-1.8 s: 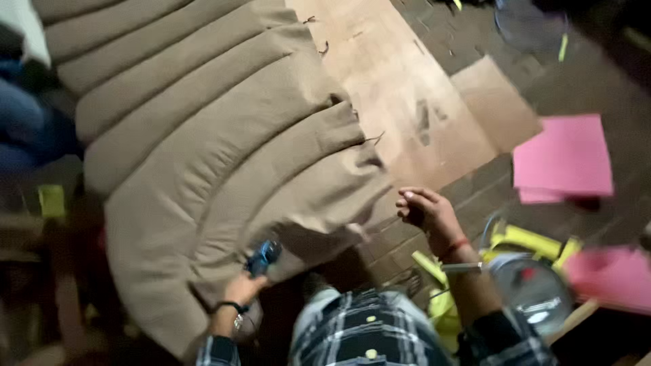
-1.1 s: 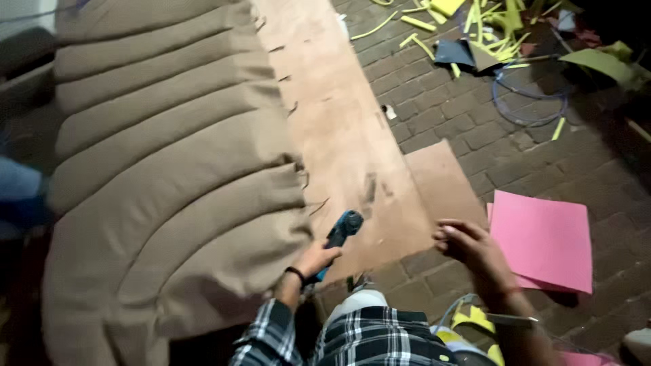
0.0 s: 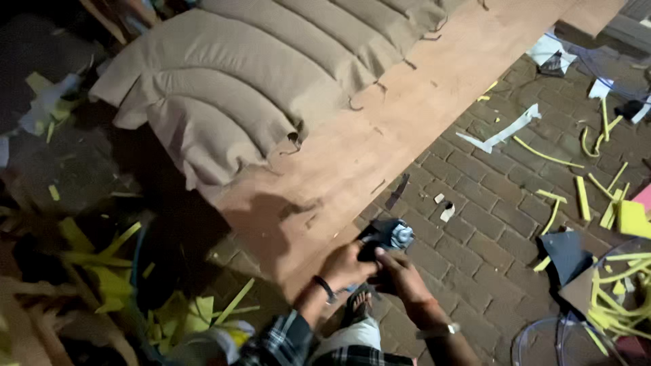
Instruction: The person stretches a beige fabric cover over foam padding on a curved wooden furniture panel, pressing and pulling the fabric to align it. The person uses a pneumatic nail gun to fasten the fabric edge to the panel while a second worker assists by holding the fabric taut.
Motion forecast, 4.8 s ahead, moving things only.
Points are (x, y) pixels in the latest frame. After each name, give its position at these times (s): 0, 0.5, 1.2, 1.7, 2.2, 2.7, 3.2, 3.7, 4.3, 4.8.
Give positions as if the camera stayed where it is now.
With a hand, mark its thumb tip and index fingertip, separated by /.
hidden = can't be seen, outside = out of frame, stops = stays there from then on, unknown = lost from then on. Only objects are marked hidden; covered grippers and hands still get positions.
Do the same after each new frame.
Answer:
blue pneumatic nail gun: (381, 240) (466, 153) (481, 76) (435, 33) (428, 60) (412, 45) stops
blue air hose: hidden (343, 240) (377, 221) (363, 133) (359, 121) stops
beige channel-stitched fabric cover: (275, 61) (275, 61) (275, 61) (275, 61) (275, 61) (310, 64) (313, 68) (310, 56) (303, 46) (298, 38)
left hand: (378, 265)/(369, 253) (395, 234)/(385, 216) (369, 228)/(359, 232) (332, 118)/(327, 119) (330, 69)/(321, 51) (298, 72)/(294, 71) (313, 99)/(319, 94) (324, 106)/(329, 94) (300, 62)/(299, 66) (300, 64)/(297, 61)
right hand: (381, 250)/(371, 263) (457, 166)/(447, 168) (458, 81)/(458, 87) (429, 56)/(426, 61) (445, 99)/(451, 105) (340, 104)/(339, 108) (335, 112)/(345, 127) (337, 108)/(341, 124) (330, 99)/(340, 119) (332, 101)/(336, 119)

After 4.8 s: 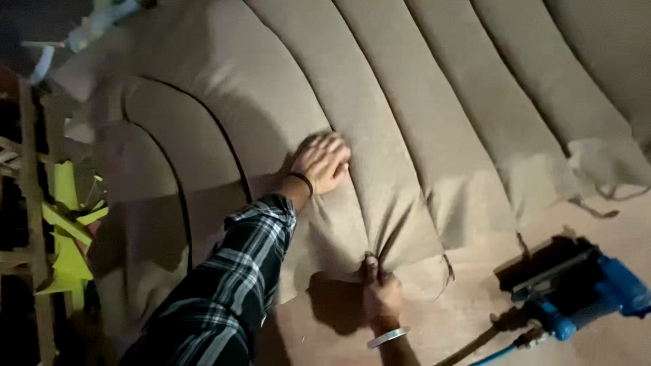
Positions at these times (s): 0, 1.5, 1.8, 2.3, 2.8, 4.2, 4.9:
beige channel-stitched fabric cover: (361, 122) (376, 147) (383, 149) (397, 163) (394, 155) (392, 165) (359, 80)
left hand: (347, 164)/(347, 153) (377, 253)/(396, 222) (380, 252)/(397, 221) (376, 255)/(393, 223) (381, 252)/(397, 222) (386, 256)/(401, 225) (385, 260)/(399, 226)
right hand: (371, 250)/(367, 270) (369, 264)/(372, 274) (431, 267)/(433, 258) (440, 248)/(442, 243) (451, 254)/(460, 249) (402, 190)/(420, 171) (391, 178)/(415, 148)

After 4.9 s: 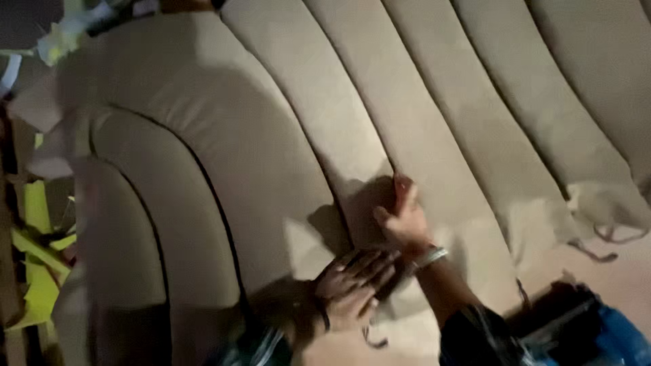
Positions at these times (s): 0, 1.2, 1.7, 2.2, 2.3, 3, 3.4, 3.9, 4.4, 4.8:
beige channel-stitched fabric cover: (336, 132) (320, 107) (319, 101) (309, 93) (300, 94) (328, 100) (335, 110) (348, 138) (380, 170) (383, 186)
left hand: (370, 299)/(384, 263) (337, 65)/(344, 46) (323, 64)/(303, 35) (329, 48)/(307, 26) (325, 53)/(310, 33) (319, 62)/(307, 40) (337, 85)/(315, 61) (354, 214)/(337, 171) (381, 275)/(359, 238) (384, 282)/(362, 239)
right hand: (377, 209)/(403, 176) (322, 83)/(342, 67) (322, 64)/(342, 43) (296, 5)/outside (287, 0)/outside (352, 137)/(369, 98) (351, 147)/(375, 102) (352, 182)/(372, 134) (460, 357)/(480, 334) outside

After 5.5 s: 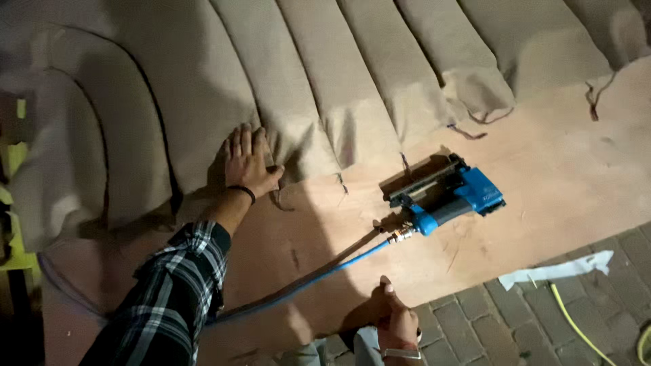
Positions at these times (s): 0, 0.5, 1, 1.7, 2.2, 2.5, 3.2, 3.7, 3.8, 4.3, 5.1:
beige channel-stitched fabric cover: (280, 71) (269, 70) (258, 43) (258, 36) (252, 35) (245, 26) (272, 40) (267, 49) (268, 49) (270, 52) (263, 44)
left hand: (282, 166)/(258, 121) (284, 164)/(258, 126) (289, 172)/(268, 134) (270, 29)/(259, 7) (266, 28)/(250, 4) (267, 26)/(254, 1) (264, 22)/outside (279, 43)/(259, 15) (281, 58)/(261, 30) (283, 111)/(265, 75) (274, 110)/(258, 73)
right hand: (389, 281)/(380, 275) (379, 263)/(389, 256) (272, 67)/(303, 50) (280, 77)/(302, 40) outside outside (294, 67)/(309, 50) (301, 86)/(318, 67) (298, 84)/(317, 65) (292, 79)/(311, 62) (283, 76)/(301, 56)

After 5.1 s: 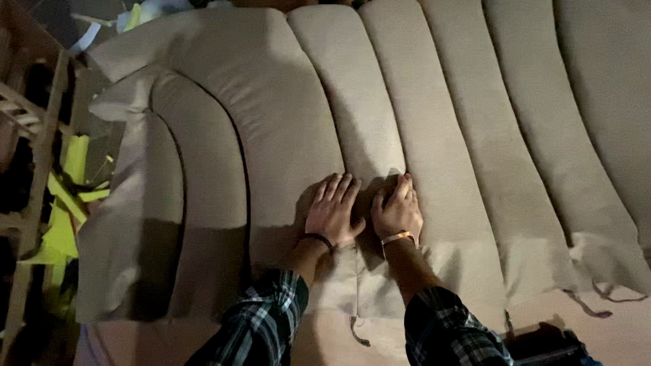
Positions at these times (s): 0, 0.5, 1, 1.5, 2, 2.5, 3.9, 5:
beige channel-stitched fabric cover: (368, 153) (362, 138) (364, 140) (368, 146) (368, 144) (369, 146) (368, 140) (365, 137)

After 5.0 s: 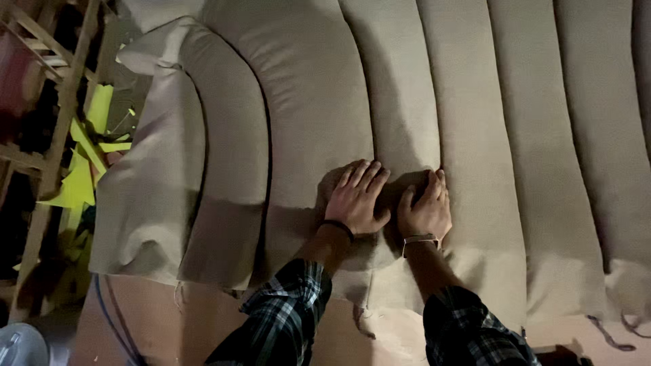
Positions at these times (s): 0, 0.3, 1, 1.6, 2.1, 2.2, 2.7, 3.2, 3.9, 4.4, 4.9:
beige channel-stitched fabric cover: (402, 132) (402, 133) (402, 132) (401, 141) (408, 181) (409, 187) (410, 187) (406, 157) (399, 145) (400, 134) (407, 131)
left hand: (384, 210)/(383, 169) (385, 209)/(382, 168) (381, 210)/(379, 168) (381, 214)/(380, 171) (383, 215)/(383, 177) (384, 215)/(384, 177) (383, 215)/(383, 180) (380, 237)/(378, 186) (397, 240)/(391, 190) (397, 240)/(391, 205) (397, 240)/(386, 204)
right hand: (413, 187)/(435, 169) (412, 189)/(435, 171) (410, 186)/(434, 169) (406, 186)/(436, 169) (424, 244)/(439, 229) (427, 257)/(439, 242) (423, 302)/(430, 288) (401, 196)/(439, 188) (407, 112)/(446, 102) (399, 81)/(437, 64) (398, 153)/(431, 126)

